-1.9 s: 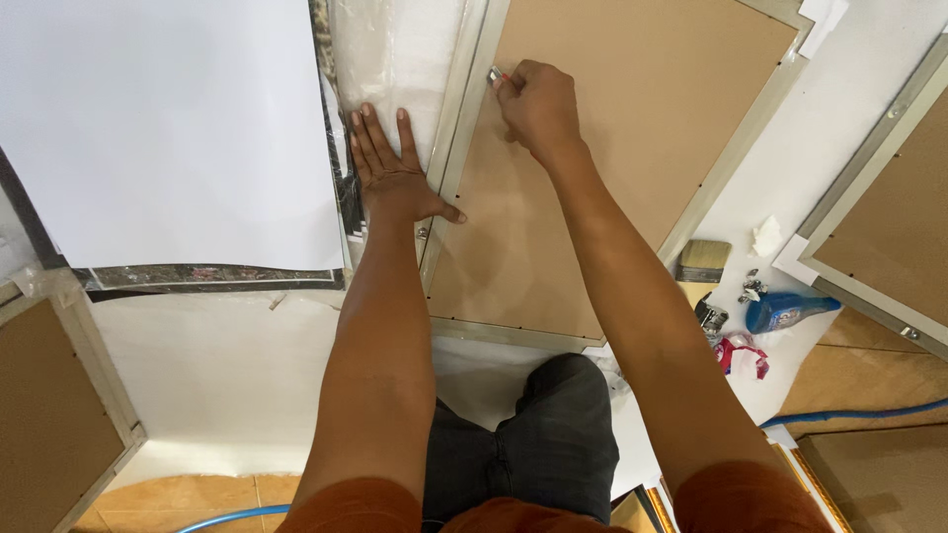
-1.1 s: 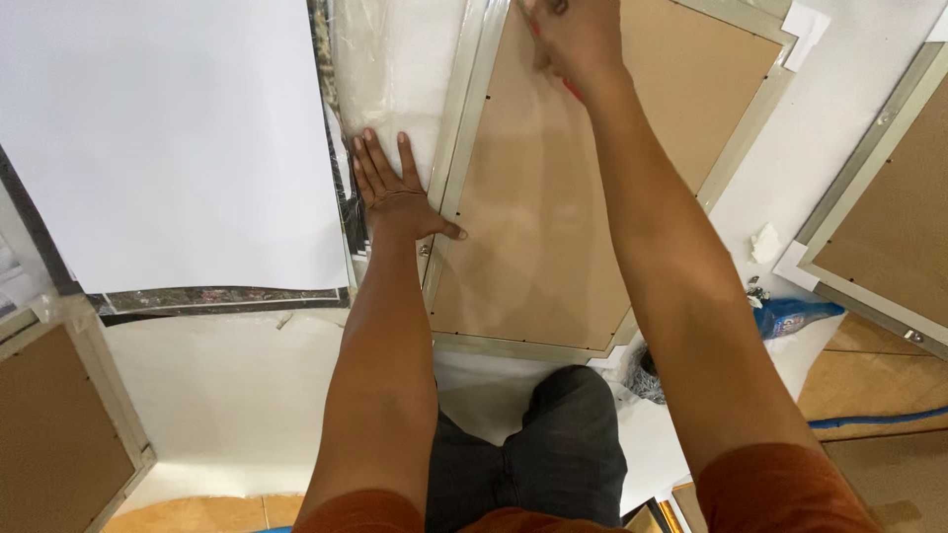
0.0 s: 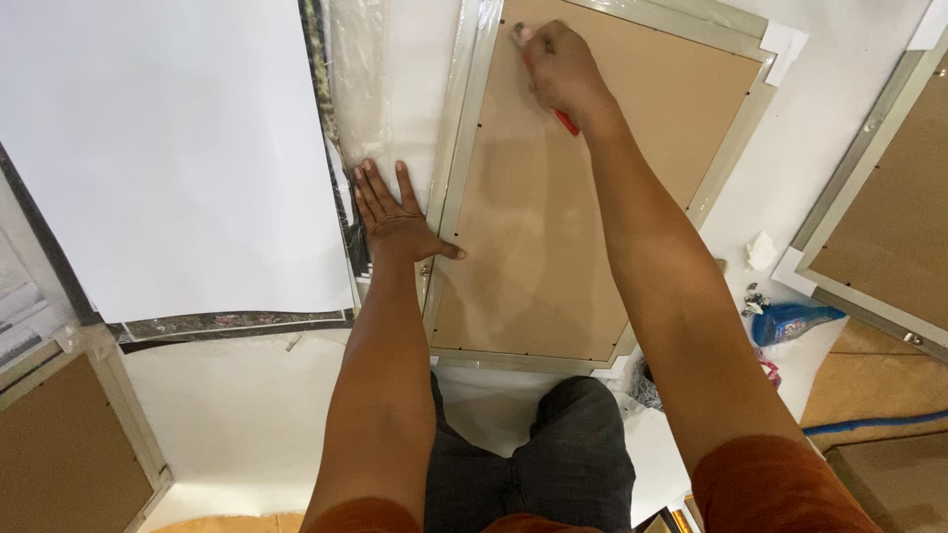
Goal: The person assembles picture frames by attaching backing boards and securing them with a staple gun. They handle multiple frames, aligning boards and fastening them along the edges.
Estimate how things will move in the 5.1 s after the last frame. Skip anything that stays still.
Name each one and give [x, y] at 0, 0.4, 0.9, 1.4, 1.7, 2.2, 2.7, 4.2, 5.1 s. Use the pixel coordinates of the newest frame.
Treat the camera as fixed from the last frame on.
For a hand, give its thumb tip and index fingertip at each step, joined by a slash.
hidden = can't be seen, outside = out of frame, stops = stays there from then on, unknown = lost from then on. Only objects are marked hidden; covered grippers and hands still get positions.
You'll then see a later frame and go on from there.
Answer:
red utility knife: [545, 80] [572, 16] [563, 13] [555, 10] [551, 24] [672, 63] [663, 52] [729, 70] [726, 142]
right hand: [525, 36]/[531, 50] [570, 25]/[573, 17] [564, 23]/[558, 15] [564, 25]/[551, 12] [545, 51]/[538, 8] [663, 68]/[673, 43] [657, 55]/[662, 44] [724, 77]/[728, 74] [748, 112]/[746, 104]

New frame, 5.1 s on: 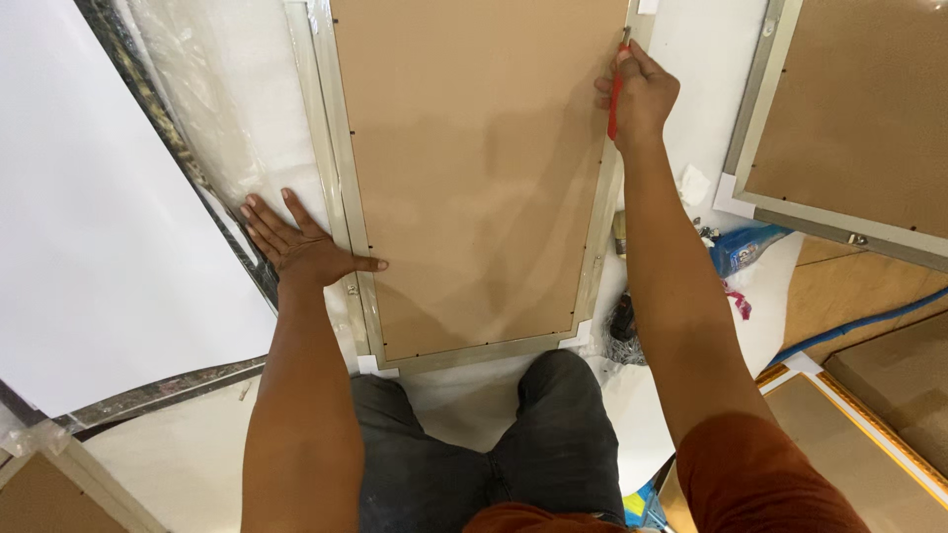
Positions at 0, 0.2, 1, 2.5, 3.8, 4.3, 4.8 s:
red utility knife: [616, 86] [616, 84] [618, 168] [606, 286] [569, 282] [612, 372] [600, 343]
left hand: [383, 260]/[277, 194] [383, 263]/[276, 196] [385, 260]/[275, 196] [382, 259]/[272, 195] [382, 256]/[271, 195] [383, 262]/[273, 197] [378, 364]/[354, 359]
right hand: [626, 50]/[626, 41] [620, 54]/[621, 44] [617, 172]/[620, 157] [608, 283]/[608, 274] [570, 277]/[573, 284] [607, 375]/[613, 361] [595, 350]/[602, 335]

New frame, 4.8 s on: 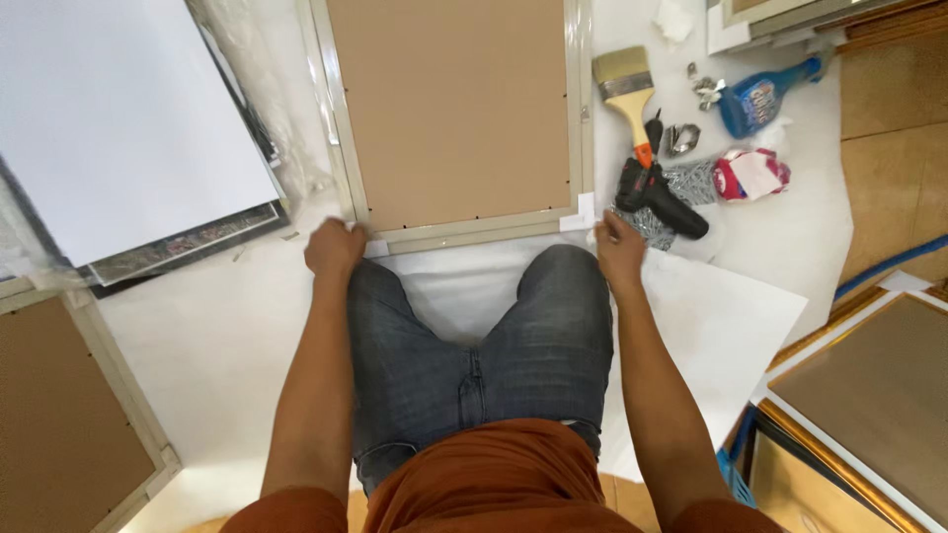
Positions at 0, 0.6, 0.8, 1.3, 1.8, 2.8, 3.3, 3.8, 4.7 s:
red utility knife: [609, 230] [614, 249] [615, 254] [619, 271] stops
gold picture frame with portrait: [456, 104] [451, 52] [454, 52] [459, 43] outside outside outside outside [50, 424]
left hand: [361, 228]/[342, 232] [367, 230]/[347, 243] [352, 224]/[342, 242] [293, 216]/[292, 228] outside unknown
right hand: [599, 227]/[607, 215] [578, 208]/[587, 210] [590, 199]/[594, 207] [660, 180]/[673, 173] outside unknown

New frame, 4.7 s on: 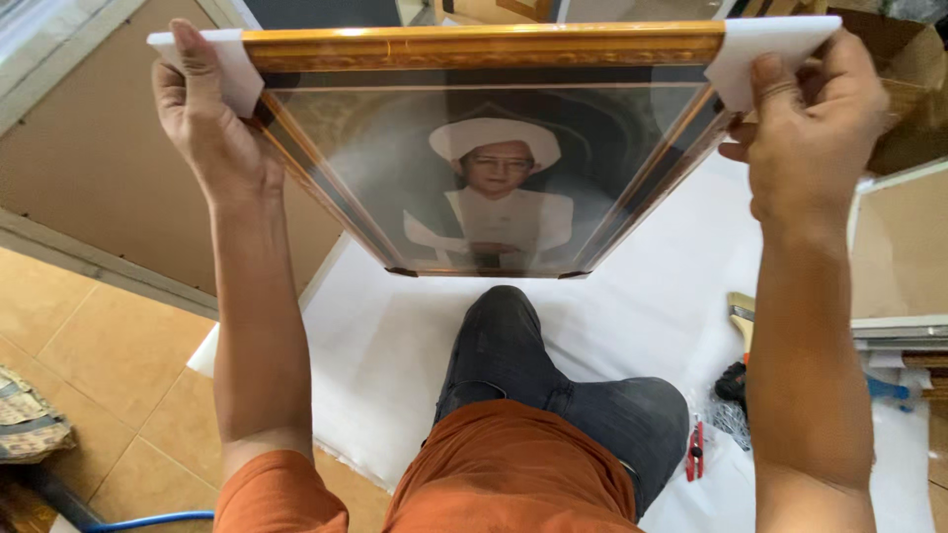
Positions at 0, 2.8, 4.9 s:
gold picture frame with portrait: [492, 170] [228, 232] [228, 232]
stack of white-backed photo prints: [460, 148] [460, 148] [473, 118]
right hand: [763, 44]/[772, 35] [524, 285]/[526, 282] [522, 71]/[518, 68]

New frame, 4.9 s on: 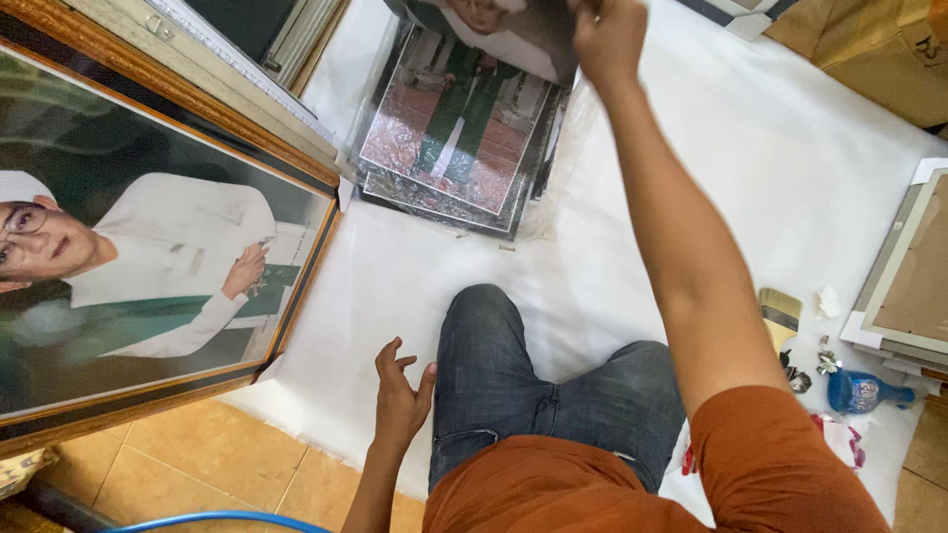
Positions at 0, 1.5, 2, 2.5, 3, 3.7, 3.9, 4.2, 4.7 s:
stack of white-backed photo prints: [481, 52] [473, 120] [474, 123] [494, 93] [497, 102] [478, 112] [480, 103] [477, 102] [482, 61]
left hand: [435, 366]/[396, 338] [438, 354]/[404, 329] [442, 346]/[409, 321] [449, 247]/[440, 239] [447, 175]/[458, 187] [446, 153]/[443, 156] [444, 135]/[435, 137] [444, 120]/[437, 121] [448, 218]/[443, 229]
right hand: [571, 20]/[567, 14] [515, 224]/[524, 227] [514, 206]/[516, 208] [566, 124]/[566, 129] [562, 150]/[560, 151] [552, 171]/[552, 176] [557, 154]/[557, 157] [546, 158]/[569, 149] [556, 280]/[563, 272]

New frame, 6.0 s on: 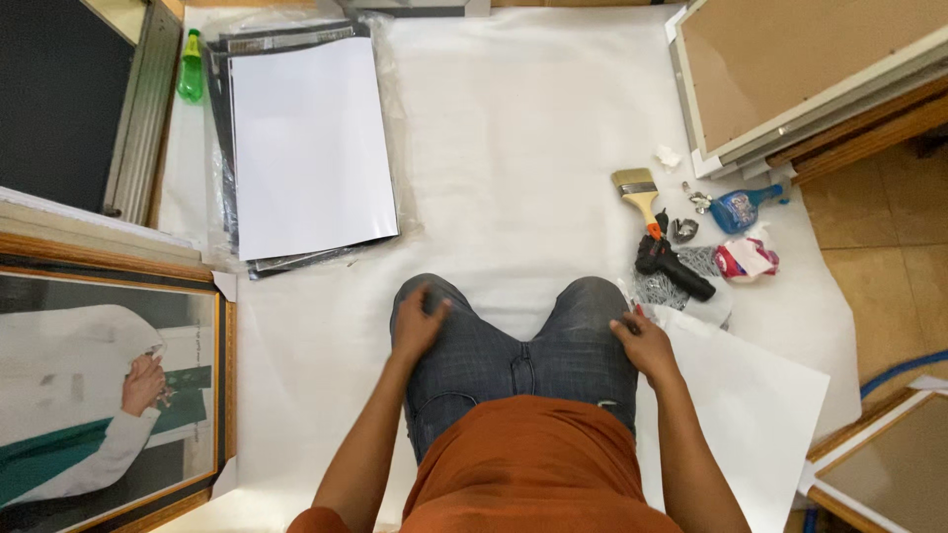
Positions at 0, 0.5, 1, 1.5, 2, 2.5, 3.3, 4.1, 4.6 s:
dark picture frame with white corners: [785, 67] [785, 67] [785, 67] outside outside outside outside outside outside
left hand: [440, 300]/[422, 285] [360, 240]/[361, 252] [358, 216]/[355, 237] [524, 159]/[493, 148] [632, 75]/[603, 56] outside outside outside outside
right hand: [611, 324]/[626, 316] [590, 333]/[625, 313] [589, 301]/[627, 280] outside outside outside outside outside outside

